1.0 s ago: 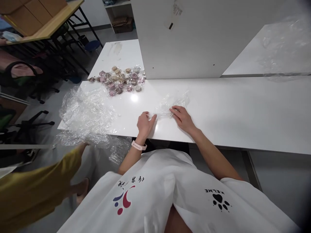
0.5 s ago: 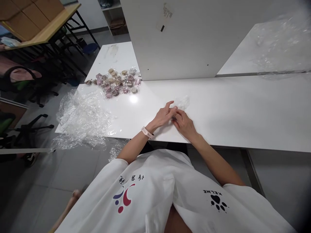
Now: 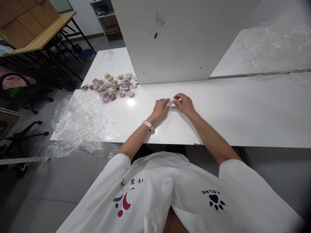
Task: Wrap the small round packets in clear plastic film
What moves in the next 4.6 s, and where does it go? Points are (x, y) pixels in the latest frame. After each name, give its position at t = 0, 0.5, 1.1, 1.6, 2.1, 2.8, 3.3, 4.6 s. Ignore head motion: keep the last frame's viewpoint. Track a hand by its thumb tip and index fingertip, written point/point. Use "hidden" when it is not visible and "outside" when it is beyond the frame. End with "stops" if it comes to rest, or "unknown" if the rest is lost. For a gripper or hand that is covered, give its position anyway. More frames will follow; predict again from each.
small packet bundled in clear film: (172, 104) (196, 96) (219, 66) (219, 66) (219, 66) hidden hidden hidden
clear plastic film sheet: hidden hidden hidden (251, 86) (174, 115) (164, 120) (173, 124) (166, 126)
left hand: (168, 106)/(170, 100) (157, 126)/(154, 116) (152, 131)/(151, 118) (153, 128)/(151, 120) (156, 120)/(153, 120) (148, 104)/(149, 105) (126, 101)/(136, 99) (164, 139)/(162, 123)
right hand: (176, 100)/(174, 99) (202, 98)/(200, 92) (238, 68)/(250, 60) (223, 104)/(221, 106) (204, 120)/(206, 114) (184, 108)/(183, 105) (233, 109)/(228, 93) (162, 115)/(158, 109)

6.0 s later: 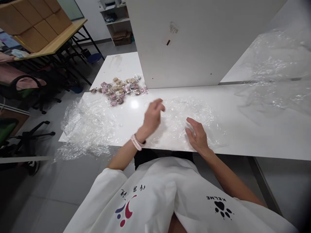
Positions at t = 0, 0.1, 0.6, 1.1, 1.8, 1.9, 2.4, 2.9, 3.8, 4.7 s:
clear plastic film sheet: (185, 123) (185, 124) (183, 126) (180, 121) (178, 119) (179, 120) (174, 125) (171, 113) (194, 124) hidden
brownish-pink round packet: (158, 107) (173, 123) (178, 131) (178, 131) (179, 124) (179, 124) (176, 128) (173, 116) (200, 123) hidden
left hand: (151, 105)/(158, 107) (169, 120)/(175, 123) (161, 149)/(162, 148) (157, 115)/(159, 113) (175, 120)/(174, 118) (175, 119)/(172, 123) (166, 134)/(169, 130) (159, 110)/(161, 107) (188, 119)/(191, 120) (159, 132)/(160, 124)
right hand: (185, 131)/(182, 121) (191, 129)/(190, 118) (185, 152)/(181, 149) (174, 119)/(178, 124) (183, 125)/(180, 119) (183, 122)/(182, 125) (185, 132)/(181, 126) (184, 110)/(184, 109) (191, 126)/(189, 123) (226, 75)/(230, 67)

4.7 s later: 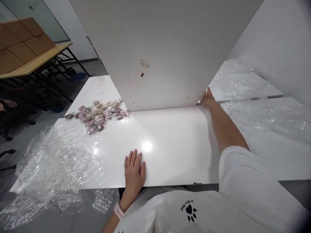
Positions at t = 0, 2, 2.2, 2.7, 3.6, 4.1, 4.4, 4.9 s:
clear plastic film sheet: hidden (119, 210) (114, 182) (128, 172) (155, 153) stops
left hand: (142, 164)/(143, 154) (104, 142)/(114, 131) (93, 147)/(96, 132) (101, 147)/(104, 132) (130, 128)/(129, 126) (130, 118)/(127, 114) unknown

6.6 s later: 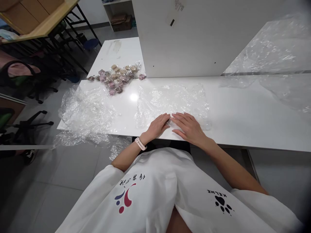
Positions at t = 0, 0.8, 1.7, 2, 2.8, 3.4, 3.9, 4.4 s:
clear plastic film sheet: (173, 107) (172, 111) (173, 111) (172, 106) (259, 82) (253, 53) hidden hidden
brown round packet: (168, 121) (164, 118) (165, 109) (167, 102) (267, 76) (257, 48) hidden hidden
pink round packet: hidden (175, 120) (174, 110) (174, 106) (255, 86) hidden hidden hidden
left hand: (170, 125)/(172, 117) (153, 125)/(158, 122) (157, 112)/(160, 105) (162, 102)/(166, 100) (153, 121)/(152, 115) (149, 121)/(148, 115) stops
right hand: (175, 127)/(171, 119) (187, 125)/(183, 122) (181, 120)/(178, 116) (182, 115)/(181, 110) (262, 81)/(265, 77) (255, 52)/(257, 52) (225, 63)/(226, 58) (225, 108)/(224, 102)

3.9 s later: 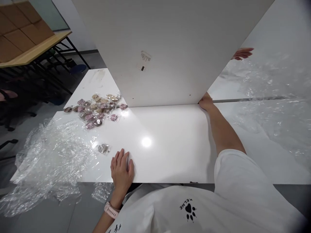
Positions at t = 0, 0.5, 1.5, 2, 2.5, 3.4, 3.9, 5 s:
clear plastic film sheet: hidden (244, 127) (147, 149) (201, 140) (168, 163) (163, 162) (163, 162) (160, 156)
grey-brown round packet: (104, 148) (104, 148) (104, 148) (104, 148) (104, 148) hidden hidden (148, 166)
pink round packet: (114, 117) (114, 117) (114, 117) (114, 117) (114, 117) (117, 115) (120, 114) (157, 167)
left hand: (130, 161)/(129, 153) (130, 161)/(129, 153) (146, 186)/(146, 167) (109, 154)/(121, 147) (133, 182)/(146, 179) (113, 124)/(113, 116) (121, 127)/(126, 121) (139, 158)/(138, 160)
right hand: (200, 96)/(199, 91) (207, 140)/(205, 132) (168, 143)/(170, 147) (279, 163)/(244, 143) unknown

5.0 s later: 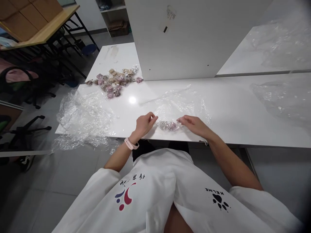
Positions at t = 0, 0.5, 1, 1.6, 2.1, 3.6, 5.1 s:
clear plastic film sheet: (177, 111) (174, 110) (174, 115) (170, 118) (168, 115) hidden hidden
grey-brown round packet: (164, 126) (163, 123) (162, 121) (165, 118) (163, 114) hidden hidden
pink round packet: (172, 126) (171, 123) (170, 122) (173, 118) (170, 114) hidden hidden
left hand: (156, 119)/(154, 121) (163, 129)/(171, 121) (162, 118)/(160, 114) (161, 111)/(160, 114) (155, 120)/(158, 111) (150, 127)/(151, 120) (127, 96)/(123, 94)
right hand: (181, 121)/(182, 127) (174, 121)/(173, 115) (177, 118)/(177, 115) (181, 113)/(180, 116) (180, 123)/(180, 117) (224, 60)/(231, 59) (183, 119)/(182, 111)

